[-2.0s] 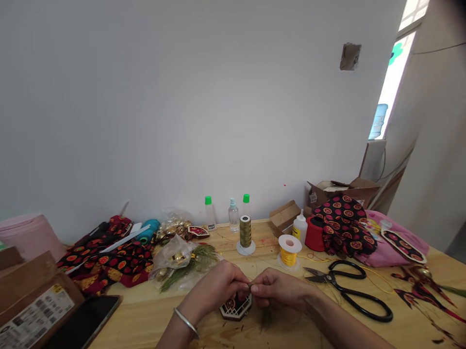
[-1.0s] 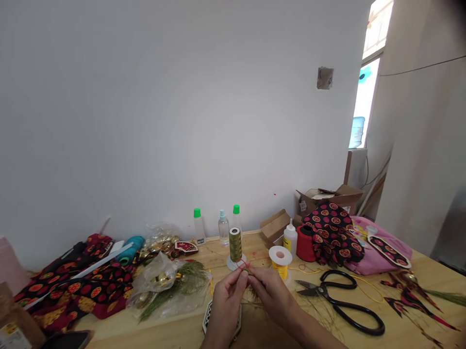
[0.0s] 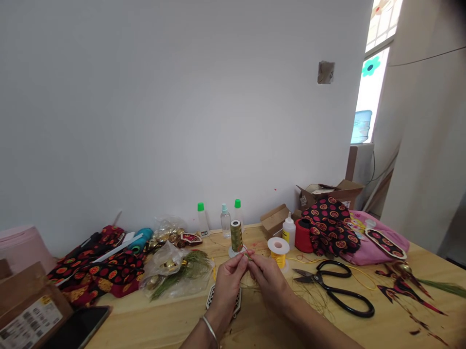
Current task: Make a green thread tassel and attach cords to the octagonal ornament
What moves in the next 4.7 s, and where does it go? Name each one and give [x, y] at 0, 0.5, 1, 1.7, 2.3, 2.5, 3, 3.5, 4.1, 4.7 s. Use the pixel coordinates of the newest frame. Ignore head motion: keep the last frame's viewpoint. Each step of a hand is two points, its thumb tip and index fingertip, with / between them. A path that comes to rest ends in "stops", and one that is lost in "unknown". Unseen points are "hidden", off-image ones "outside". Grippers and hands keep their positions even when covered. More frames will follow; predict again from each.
green thread tassel with red tie: [247, 266] [245, 269] [245, 281] [249, 283] [248, 288] [242, 296] [240, 301] [236, 289] [247, 279] [250, 276]
left hand: [249, 257]/[253, 250] [242, 254]/[249, 251] [246, 260]/[253, 263] [253, 266]/[261, 264] [254, 263]/[261, 267] [249, 260]/[260, 266] [251, 270]/[253, 280] [232, 254]/[236, 253] [258, 269]/[257, 286] [253, 267]/[256, 279]
right hand: [248, 261]/[245, 272] [252, 257]/[248, 255] [261, 250]/[259, 249] [256, 254]/[259, 263] [254, 258]/[255, 267] [257, 253]/[260, 262] [257, 253]/[263, 262] [254, 264]/[253, 271] [258, 266]/[256, 270] [255, 258]/[255, 265]

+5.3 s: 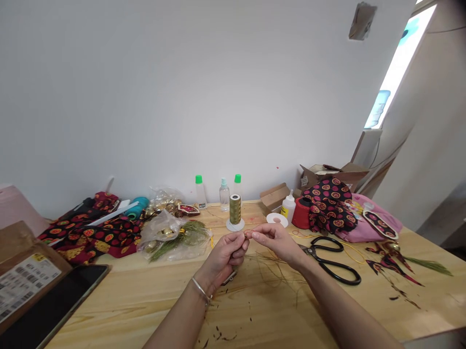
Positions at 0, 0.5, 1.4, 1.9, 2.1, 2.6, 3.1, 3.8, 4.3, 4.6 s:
green thread tassel with red tie: [242, 242] [237, 260] [240, 248] [242, 245] [242, 244] [247, 244] [246, 245] [234, 263] stops
left hand: [246, 236]/[250, 240] [240, 234]/[245, 238] [244, 233]/[248, 235] [245, 233]/[248, 238] [247, 235]/[249, 241] [253, 237]/[254, 249] [250, 237]/[252, 248] [245, 232]/[250, 229] [251, 234]/[255, 232] [246, 230]/[252, 226]
right hand: [251, 234]/[246, 239] [251, 237]/[246, 228] [250, 236]/[248, 237] [250, 234]/[247, 237] [251, 231]/[250, 235] [253, 232]/[250, 238] [251, 234]/[250, 241] [255, 228]/[253, 232] [251, 233]/[249, 239] [249, 235]/[244, 237]

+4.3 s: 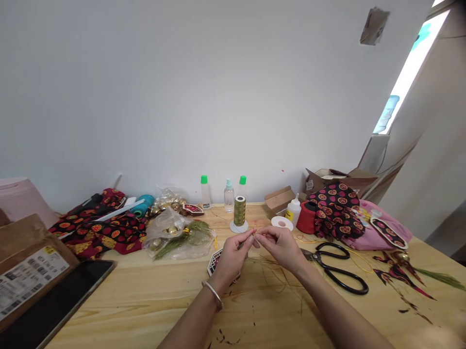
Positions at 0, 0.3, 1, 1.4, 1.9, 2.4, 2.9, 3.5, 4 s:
green thread tassel with red tie: [239, 265] [239, 264] [238, 264] [238, 265] [238, 266] [239, 267] [239, 266] [240, 261] [246, 240]
left hand: [256, 236]/[260, 234] [251, 233]/[257, 228] [247, 229]/[254, 226] [248, 231]/[253, 226] [249, 233]/[252, 226] [252, 236]/[256, 228] [252, 237]/[255, 229] [252, 240]/[248, 234] [255, 244]/[249, 239]
right hand: [256, 235]/[254, 242] [254, 237]/[249, 239] [255, 236]/[250, 237] [254, 237]/[249, 237] [253, 239]/[249, 241] [254, 237]/[253, 239] [254, 236]/[252, 239] [252, 237]/[246, 234] [253, 242]/[248, 238]

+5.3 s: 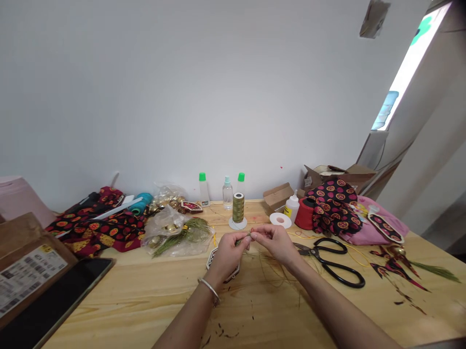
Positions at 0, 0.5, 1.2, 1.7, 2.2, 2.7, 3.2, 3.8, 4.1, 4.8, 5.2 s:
green thread tassel with red tie: [244, 239] [246, 245] [241, 238] [247, 248] [247, 246] [243, 239] [247, 242] [249, 240] [248, 240] [242, 240] [254, 249]
left hand: [251, 237]/[251, 250] [254, 246]/[252, 258] [246, 233]/[245, 245] [255, 247]/[253, 263] [255, 246]/[256, 257] [251, 237]/[254, 246] [255, 240]/[259, 247] [256, 239]/[262, 244] [255, 238]/[260, 246] [248, 234]/[248, 244] [261, 250]/[256, 268]
right hand: [251, 234]/[249, 234] [259, 234]/[257, 237] [254, 244]/[254, 249] [257, 237]/[255, 244] [255, 234]/[254, 242] [255, 238]/[254, 226] [254, 235]/[254, 242] [254, 234]/[252, 239] [254, 233]/[252, 240] [256, 247]/[252, 247] [260, 235]/[259, 241]

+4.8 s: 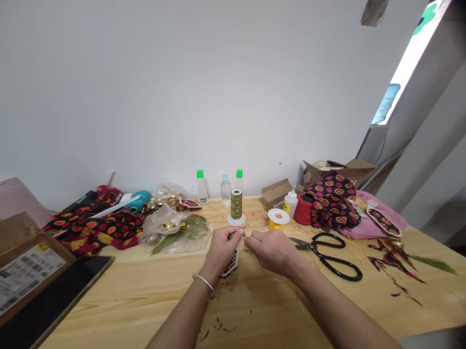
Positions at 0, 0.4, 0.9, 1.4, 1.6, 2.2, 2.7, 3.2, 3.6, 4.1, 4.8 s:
green thread tassel with red tie: [240, 237] [251, 245] [244, 238] [246, 240] [247, 242] [248, 241] [247, 243] [245, 238] [243, 233] [244, 235] [246, 236]
left hand: [245, 230]/[246, 240] [259, 245]/[253, 263] [248, 231]/[242, 248] [251, 236]/[250, 251] [254, 241]/[252, 255] [256, 240]/[258, 251] [255, 241]/[250, 257] [251, 236]/[247, 252] [247, 232]/[243, 249] [250, 235]/[247, 250] [251, 234]/[255, 243]
right hand: [253, 242]/[250, 243] [258, 231]/[257, 236] [254, 233]/[252, 239] [255, 237]/[253, 241] [255, 234]/[254, 239] [256, 231]/[255, 237] [255, 233]/[254, 239] [252, 231]/[254, 238] [258, 224]/[256, 227] [252, 232]/[247, 231] [279, 206]/[273, 203]

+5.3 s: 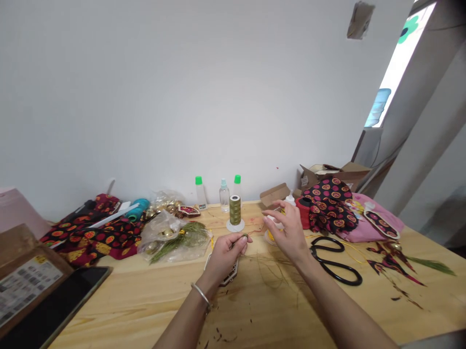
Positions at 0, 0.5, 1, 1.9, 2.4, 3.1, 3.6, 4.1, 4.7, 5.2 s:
green thread tassel with red tie: [244, 238] [244, 240] [246, 257] [239, 266] [234, 272] [238, 259] stops
left hand: [248, 238]/[250, 248] [250, 241]/[250, 253] [256, 240]/[263, 233] [250, 238]/[255, 251] [247, 238]/[251, 246] [242, 233]/[251, 242] [245, 236]/[251, 248] [242, 232]/[251, 242] [244, 234]/[257, 243] [246, 235]/[257, 247]
right hand: [267, 218]/[264, 213] [251, 237]/[249, 240] [254, 238]/[248, 238] [254, 235]/[253, 240] [256, 223]/[258, 226] [248, 240]/[245, 238] [251, 243]/[251, 245] [250, 245]/[245, 240] [248, 239]/[246, 241] [250, 238]/[249, 242]

